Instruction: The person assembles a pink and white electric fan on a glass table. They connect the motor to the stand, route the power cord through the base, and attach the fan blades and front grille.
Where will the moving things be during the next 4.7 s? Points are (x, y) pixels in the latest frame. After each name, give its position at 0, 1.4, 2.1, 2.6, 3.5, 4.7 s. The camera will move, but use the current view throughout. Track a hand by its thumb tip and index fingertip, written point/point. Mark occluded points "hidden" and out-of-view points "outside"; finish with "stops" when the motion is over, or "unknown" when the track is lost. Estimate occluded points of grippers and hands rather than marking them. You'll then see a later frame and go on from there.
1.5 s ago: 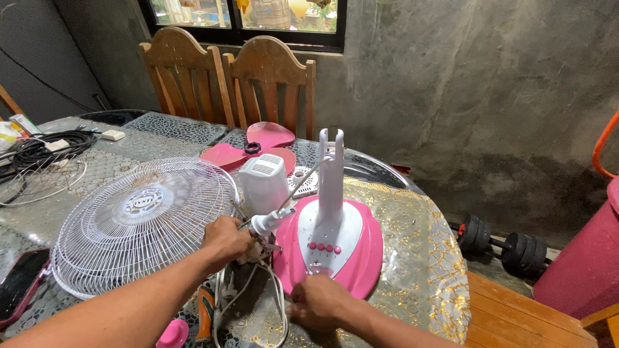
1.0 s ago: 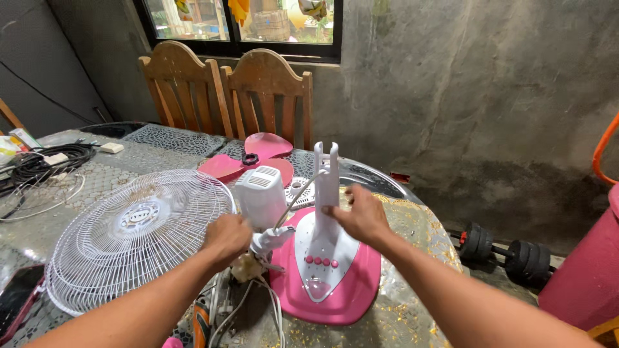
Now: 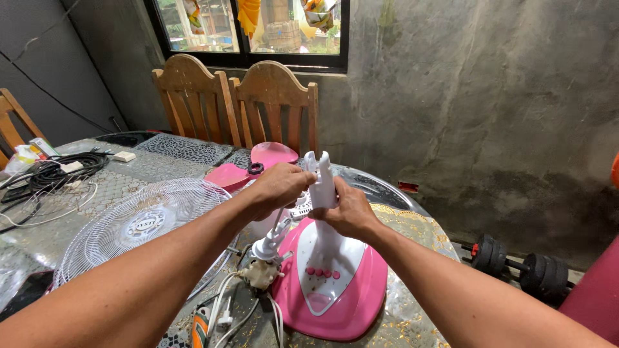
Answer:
pink and white fan stand: (327, 255) (330, 256) (347, 238) (371, 255) (374, 253) (367, 269)
fan motor with white bracket: (261, 265) (257, 257) (257, 257) (271, 252) (264, 242) (251, 253)
left hand: (315, 178)/(311, 191) (269, 271)/(263, 245) (269, 269)/(269, 238) (279, 256)/(272, 242) (281, 241)/(260, 235) (268, 254)/(245, 243)
right hand: (311, 215)/(323, 189) (319, 218)/(329, 187) (321, 202)/(326, 172) (330, 217)/(328, 186) (306, 215)/(305, 184) (290, 225)/(291, 192)

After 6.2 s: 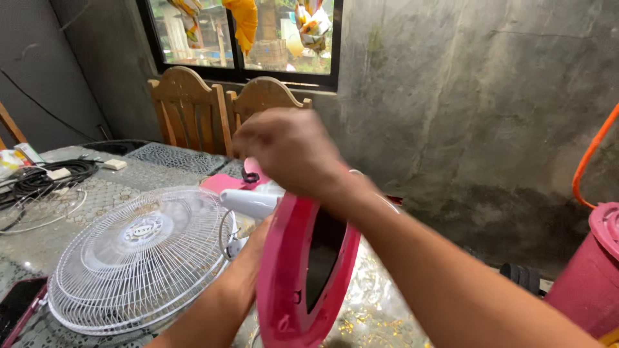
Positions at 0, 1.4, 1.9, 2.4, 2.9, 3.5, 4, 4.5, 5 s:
pink and white fan stand: (300, 253) (273, 252) (270, 249) (274, 250) (273, 251) (268, 248) (268, 244) (270, 246) (272, 250)
white power cord: hidden (312, 181) (306, 170) (353, 188) (360, 197) (303, 177) (307, 163) (307, 165) (358, 222)
left hand: (293, 200)/(305, 198) (252, 198)/(267, 197) (261, 201)/(274, 201) (257, 201)/(271, 202) (258, 202)/(272, 203) (251, 203)/(265, 206) (263, 203)/(276, 207) (272, 204)/(283, 209) (269, 203)/(281, 209)
right hand: (244, 148)/(239, 139) (309, 184)/(315, 176) (304, 169)/(306, 170) (311, 166)/(312, 171) (317, 170)/(324, 176) (305, 174)/(310, 173) (307, 163)/(306, 163) (312, 164)/(310, 163) (325, 179)/(327, 177)

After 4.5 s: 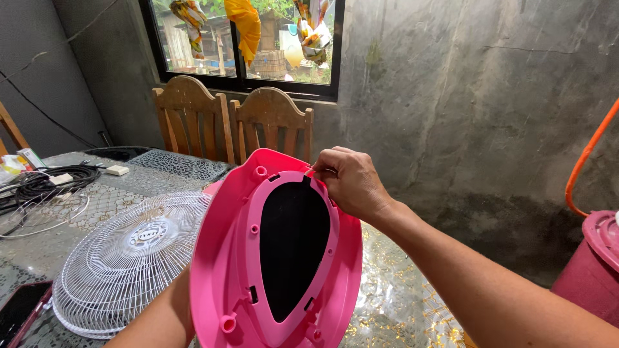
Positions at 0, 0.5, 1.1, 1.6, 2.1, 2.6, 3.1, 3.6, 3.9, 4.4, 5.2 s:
pink and white fan stand: (277, 247) (279, 252) (282, 255) (279, 259) (282, 257) (309, 255) (326, 250) (334, 243) (341, 254) (338, 272) (334, 264)
white power cord: (311, 171) (361, 227) (360, 226) (370, 244) (374, 266) (376, 291) (362, 312) (353, 338) (378, 332) (387, 263) (368, 344)
left hand: (280, 207)/(290, 213) (277, 206)/(287, 213) (281, 211)/(290, 218) (286, 213)/(294, 221) (297, 215)/(300, 225) (307, 222)/(290, 231) (327, 216)/(287, 227) (335, 213)/(291, 218) (343, 224)/(303, 216) (354, 242)/(322, 225) (306, 347)/(275, 300)
right hand: (318, 170)/(316, 169) (331, 184)/(332, 182) (336, 188)/(339, 186) (348, 206)/(344, 209) (350, 215)/(352, 229) (366, 250)/(367, 263) (367, 305)/(356, 301) (357, 302)/(342, 309) (394, 286)/(374, 299) (377, 263)/(397, 248) (361, 286)/(406, 272)

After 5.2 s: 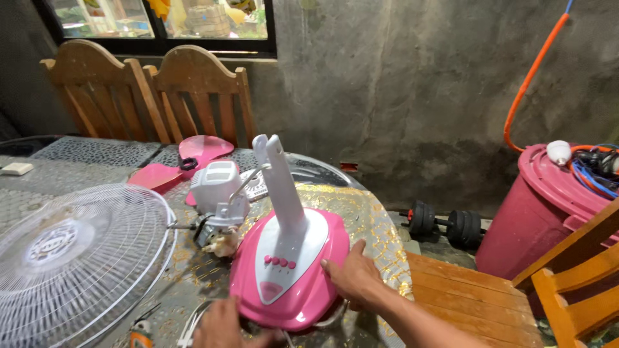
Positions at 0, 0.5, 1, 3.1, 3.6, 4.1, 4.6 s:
pink and white fan stand: (290, 244) (290, 246) (297, 244) (293, 245) (294, 248) (296, 237) (301, 233)
white power cord: (334, 319) (288, 338) (261, 326) hidden hidden (370, 283) (367, 283)
left hand: (273, 333)/(234, 291) outside/(271, 344) (252, 346)/(253, 333) (311, 295)/(302, 282) (328, 274)/(314, 264) (306, 187)/(272, 182) (318, 192)/(303, 183)
right hand: (321, 262)/(366, 238) (273, 212)/(291, 190) (290, 209)/(302, 191) (279, 220)/(301, 207) (285, 232)/(306, 218) (345, 231)/(344, 225) (354, 242)/(355, 229)

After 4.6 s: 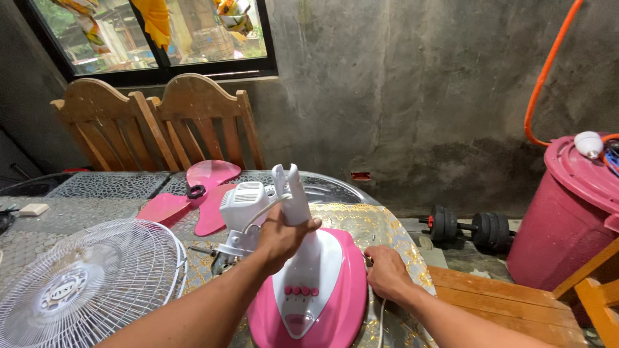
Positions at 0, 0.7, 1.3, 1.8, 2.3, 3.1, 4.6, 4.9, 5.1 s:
pink and white fan stand: (306, 266) (295, 282) (293, 283) (284, 293) (278, 301) (304, 293) (305, 299) stops
fan motor with white bracket: (230, 259) (230, 259) (219, 265) (206, 274) (192, 288) (217, 288) (225, 303) stops
white plastic motor cover: (244, 206) (255, 206) (261, 207) stops
white power cord: (382, 314) (367, 301) (326, 330) stops
left hand: (319, 221)/(304, 210) (305, 252)/(287, 229) (224, 271)/(206, 249) (205, 278)/(199, 266) (192, 291)/(184, 286) (226, 290)/(209, 283) (168, 312)/(168, 317) (170, 313)/(171, 315) (175, 315)/(177, 311)
right hand: (365, 267)/(365, 252) (353, 252)/(359, 253) (275, 263)/(280, 238) (262, 273)/(270, 240) (253, 283)/(265, 253) (289, 281)/(304, 268) outside outside outside

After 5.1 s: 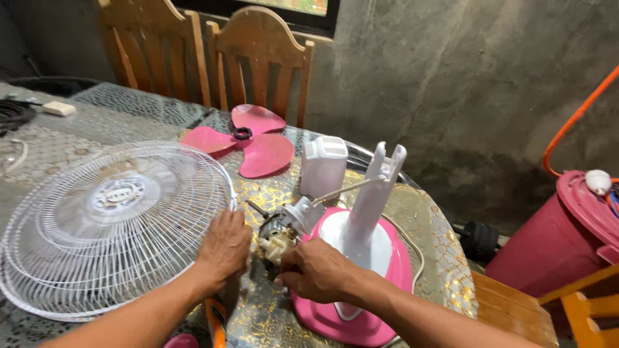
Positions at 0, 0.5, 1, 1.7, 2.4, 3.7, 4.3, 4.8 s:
small metal bolt: hidden (298, 203) (344, 188) (353, 183) (361, 180) (393, 144) (413, 138) (412, 141)
left hand: (239, 242)/(240, 239) (293, 196)/(289, 194) (339, 182)/(341, 200) (352, 171)/(352, 187) (351, 165)/(350, 182) (390, 141)/(393, 156) (355, 139)/(353, 147) (394, 167)/(396, 141)
right hand: (280, 283)/(288, 280) (305, 208)/(304, 205) (355, 193)/(348, 185) (361, 183)/(375, 187) (378, 179)/(376, 182) (402, 149)/(392, 143) (429, 127)/(425, 130) (425, 140)/(417, 142)

